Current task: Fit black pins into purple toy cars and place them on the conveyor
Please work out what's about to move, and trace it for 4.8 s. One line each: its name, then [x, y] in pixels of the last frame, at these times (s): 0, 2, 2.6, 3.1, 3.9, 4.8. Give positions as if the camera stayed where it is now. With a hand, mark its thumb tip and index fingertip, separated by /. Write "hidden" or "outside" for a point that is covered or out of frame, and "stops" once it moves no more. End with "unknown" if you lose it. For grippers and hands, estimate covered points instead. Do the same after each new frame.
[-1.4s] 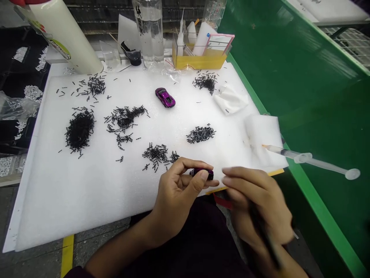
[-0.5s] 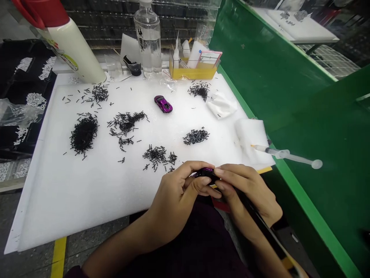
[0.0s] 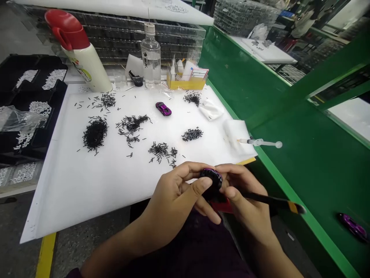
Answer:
purple toy car: [211, 180] outside stops
purple toy car: [353, 226] outside [228, 165] [222, 163] [220, 164] hidden
black tweezers: [266, 200] outside outside outside outside outside
left hand: [217, 173]/[217, 174] [241, 184]/[243, 187] [215, 166]/[207, 160] [205, 162]/[198, 158] [203, 163]/[194, 159] unknown
right hand: [225, 187]/[217, 169] outside [344, 199]/[341, 207] [357, 233]/[368, 240] [365, 250]/outside [366, 248]/outside

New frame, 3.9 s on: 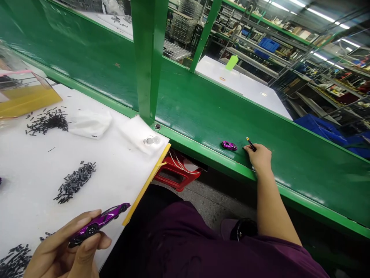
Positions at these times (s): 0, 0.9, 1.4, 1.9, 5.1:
purple toy car: [99, 224] hidden hidden [79, 236] hidden
black tweezers: [252, 146] [255, 148] [257, 149] [176, 168] [130, 176]
right hand: [242, 147]/[247, 146] [242, 147]/[245, 147] [244, 146]/[247, 147] [172, 170]/[166, 168] [132, 178]/[126, 173]

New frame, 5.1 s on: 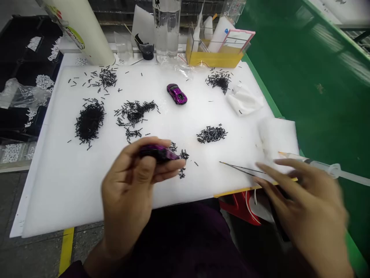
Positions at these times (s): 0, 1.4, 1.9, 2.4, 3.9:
purple toy car: [158, 154] [153, 163] [172, 171] [197, 173] [202, 173]
black tweezers: [257, 175] [225, 212] [226, 219] [227, 225] [238, 229]
small black pin: hidden [189, 166] [200, 170] [210, 174] hidden
left hand: [153, 150]/[160, 142] [170, 169]/[162, 153] [194, 182]/[183, 161] [206, 178]/[208, 161] [206, 173]/[212, 166]
right hand: [259, 178]/[255, 168] [206, 193]/[195, 189] unknown

